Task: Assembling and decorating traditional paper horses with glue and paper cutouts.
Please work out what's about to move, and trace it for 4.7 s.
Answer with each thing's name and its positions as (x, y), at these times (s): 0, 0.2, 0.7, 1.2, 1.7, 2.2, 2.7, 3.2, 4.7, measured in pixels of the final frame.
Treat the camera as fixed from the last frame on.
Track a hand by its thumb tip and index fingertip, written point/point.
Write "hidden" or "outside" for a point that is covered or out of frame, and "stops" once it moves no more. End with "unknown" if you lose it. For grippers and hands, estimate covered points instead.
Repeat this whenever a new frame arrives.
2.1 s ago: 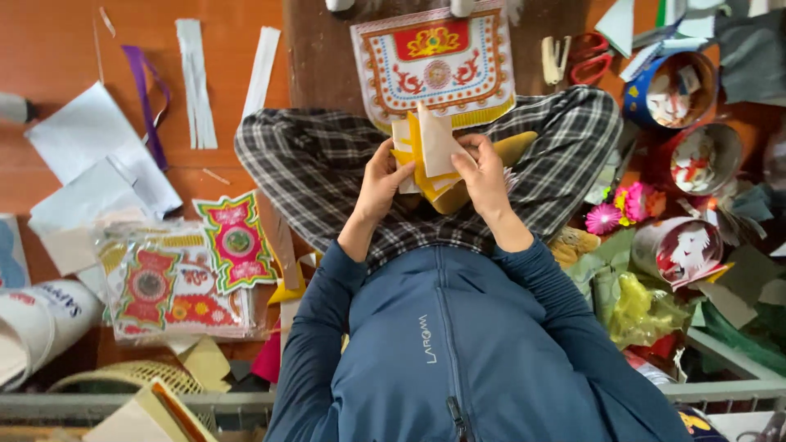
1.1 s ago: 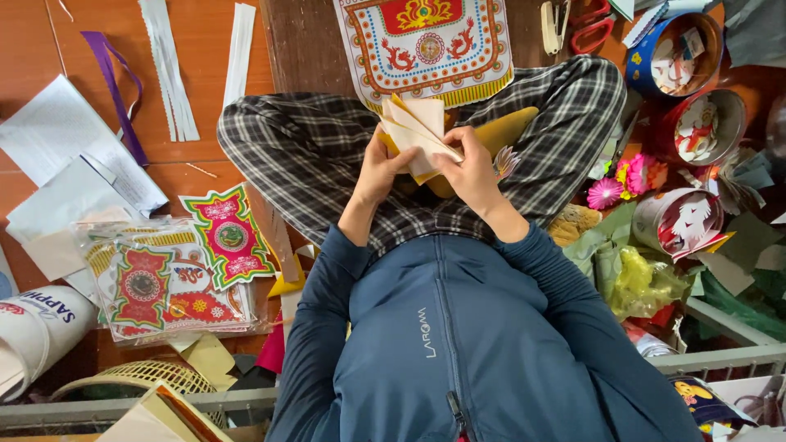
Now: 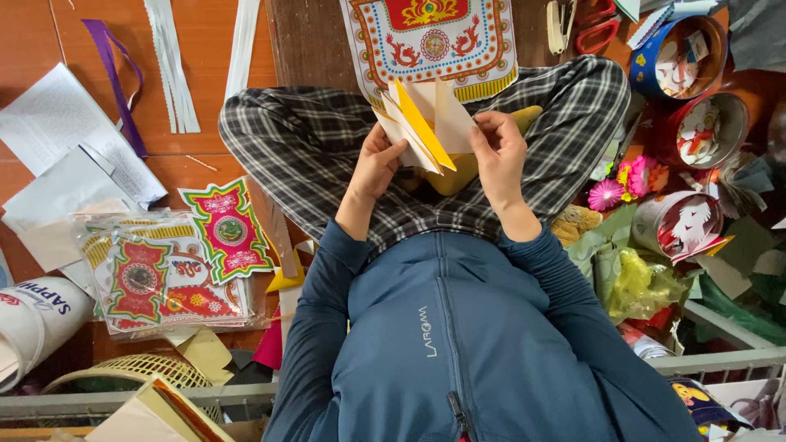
stack of yellow and white folded papers: (425, 124) (428, 124) (439, 134) (431, 128) (429, 139) (426, 136) (437, 135) (432, 89) (599, 152)
left hand: (408, 140)/(400, 113) (412, 142)/(406, 115) (418, 152)/(414, 118) (402, 137)/(406, 110) (400, 130)/(410, 108) (412, 133)/(409, 114) (399, 144)/(405, 118) (405, 104)/(382, 73) (523, 103)/(523, 92)
right hand: (470, 126)/(475, 118) (455, 135)/(467, 116) (447, 145)/(482, 89) (436, 152)/(435, 145) (430, 159)/(447, 159) (445, 140)/(454, 109) (460, 135)/(486, 92) (414, 118)/(413, 97) (545, 135)/(554, 103)

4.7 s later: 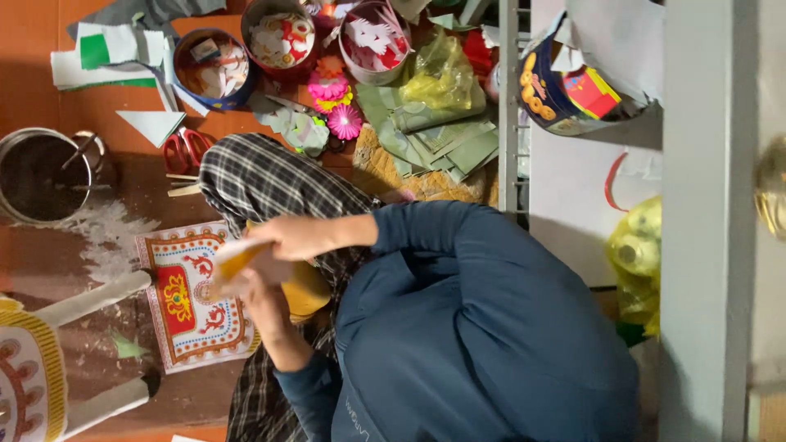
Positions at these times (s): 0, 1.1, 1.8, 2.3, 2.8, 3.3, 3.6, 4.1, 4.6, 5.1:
stack of yellow and white folded papers: (246, 264) (570, 168) stops
grey paper sheet: (617, 49) (613, 15) (593, 2) (605, 13) (620, 27) (636, 42) stops
left hand: (247, 271)/(252, 251) (256, 239)/(252, 231) (262, 241)/(258, 235) (270, 246)/(264, 240) (285, 260)/(281, 253) (279, 263)/(273, 260) (278, 264)/(274, 265) (275, 265)/(272, 265) (275, 266)/(276, 267) (274, 273)/(275, 276)
right hand: (275, 249)/(246, 248) (630, 63)/(638, 11) (576, 67)/(599, 22) (603, 47)/(609, 58) (572, 23)/outside (379, 160)/(373, 148) (376, 134)/(373, 123) (390, 88)/(423, 56) (377, 64)/(376, 58) (365, 44)/(382, 3)

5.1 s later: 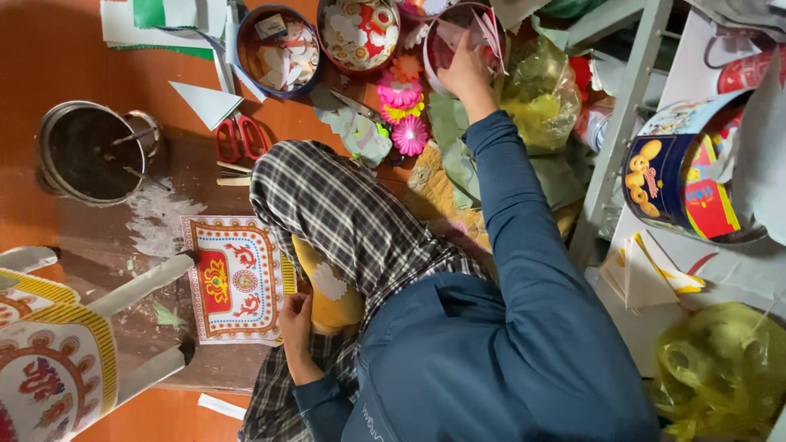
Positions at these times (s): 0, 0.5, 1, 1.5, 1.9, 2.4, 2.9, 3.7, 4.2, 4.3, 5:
white paper triangle: hidden hidden hidden hidden hidden (262, 321) (309, 387) (311, 384) (311, 370) (306, 365) (288, 374)
left hand: (309, 296)/(310, 298) (308, 299)/(309, 301) (305, 301)/(307, 302) (305, 302)/(307, 304) (304, 305)/(305, 308) (274, 327)/(275, 316) (287, 375)/(285, 367) (290, 369)/(290, 365) (301, 371)/(300, 366) (301, 376)/(300, 370) (291, 378)/(278, 373)
right hand: (441, 68)/(469, 26) (474, 54)/(475, 52) (473, 54)/(483, 19) (458, 86)/(469, 73) (470, 76)/(468, 77) (281, 343)/(278, 340) (269, 372)/(271, 377) (272, 378)/(281, 381) (269, 363)/(276, 364) (265, 351)/(273, 352) (278, 359)/(277, 356)

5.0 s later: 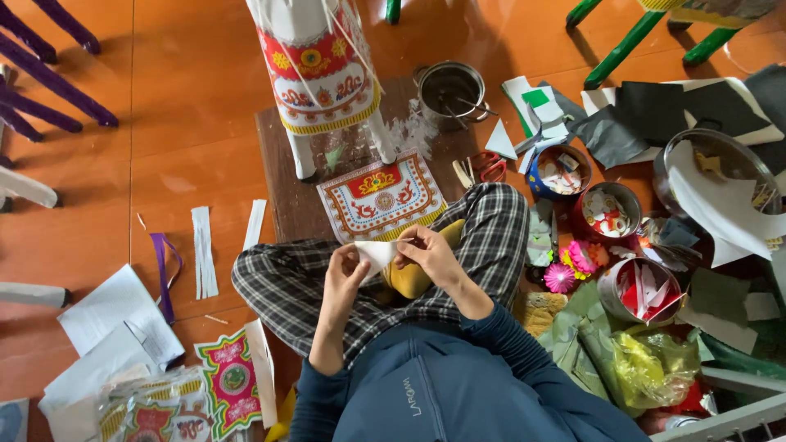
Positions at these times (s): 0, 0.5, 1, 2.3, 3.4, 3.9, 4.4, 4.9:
white paper triangle: (376, 257) (368, 276) (373, 294) (394, 266) (400, 272) (398, 279) (421, 257) (407, 279)
left hand: (369, 261)/(357, 250) (369, 279)/(361, 264) (365, 295)/(372, 288) (394, 275)/(402, 289) (395, 253)/(396, 254) (400, 257)/(401, 261) (409, 269)/(407, 272) (408, 255)/(410, 263)
right hand: (399, 243)/(399, 242) (397, 260)/(398, 256) (404, 269)/(399, 267) (399, 253)/(396, 252) (395, 242)/(400, 251) (396, 242)/(402, 250) (426, 218)/(427, 225) (406, 233)/(407, 241)

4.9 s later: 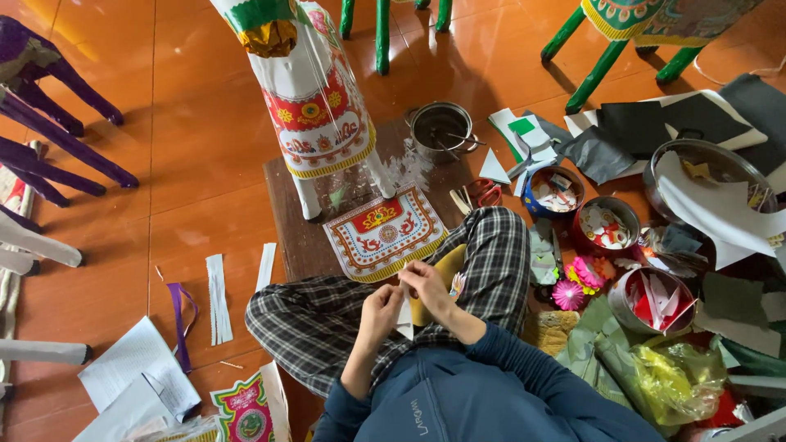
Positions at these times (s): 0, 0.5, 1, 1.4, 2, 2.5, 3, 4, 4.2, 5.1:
white paper triangle: (404, 314) (375, 293) (374, 292) (370, 292) (367, 287) (378, 283) (385, 279) (373, 319) (380, 300) (383, 285)
white paper triangle: hidden hidden hidden hidden hidden hidden (361, 264) (358, 264) (342, 264) (387, 252)
left hand: (402, 290)/(406, 299) (363, 280)/(374, 287) (360, 283)/(370, 287) (372, 284)/(373, 285) (374, 286)/(373, 283) (372, 294)/(373, 292) (368, 295)/(367, 292) (372, 306)/(370, 280) (349, 312)/(345, 283) (368, 297)/(374, 298)
right hand: (398, 270)/(400, 277) (385, 307)/(381, 306) (387, 305)/(385, 305) (389, 300)/(378, 287) (387, 308)/(381, 299) (386, 303)/(397, 304) (401, 279)/(411, 287) (379, 301)/(369, 305) (384, 289)/(377, 290) (396, 281)/(397, 277)

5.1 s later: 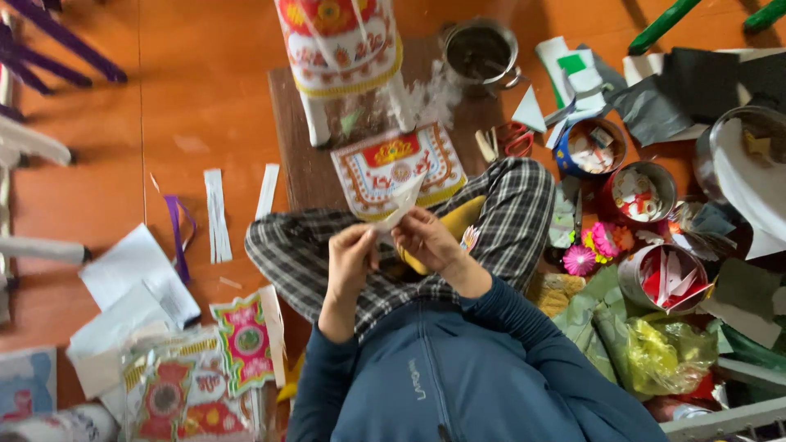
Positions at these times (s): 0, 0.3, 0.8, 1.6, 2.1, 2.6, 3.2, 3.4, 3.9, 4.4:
white paper triangle: (391, 221) (395, 233) (392, 245) (385, 233) (397, 208) (393, 218) (401, 230) (405, 211) (426, 221) (428, 230)
cream stapler: (486, 145) (486, 145) (486, 145) (486, 145) (486, 145) (483, 159) (480, 171) (461, 193) (419, 241) (416, 236)
left hand: (373, 231)/(379, 233) (369, 233)/(374, 230) (383, 246)/(386, 240) (384, 241)/(381, 219) (387, 236)/(392, 236) (381, 227)/(383, 233) (390, 236)/(391, 239) (393, 227)/(395, 229) (403, 229)/(405, 224) (400, 240)/(403, 234)
right hand: (404, 218)/(406, 214) (416, 222)/(415, 223) (408, 240)/(406, 240) (388, 247)/(387, 243) (395, 234)/(398, 221) (475, 175)/(489, 154) (470, 176)/(478, 167) (457, 199)/(456, 187) (413, 242)/(417, 238) (407, 239)/(419, 251)

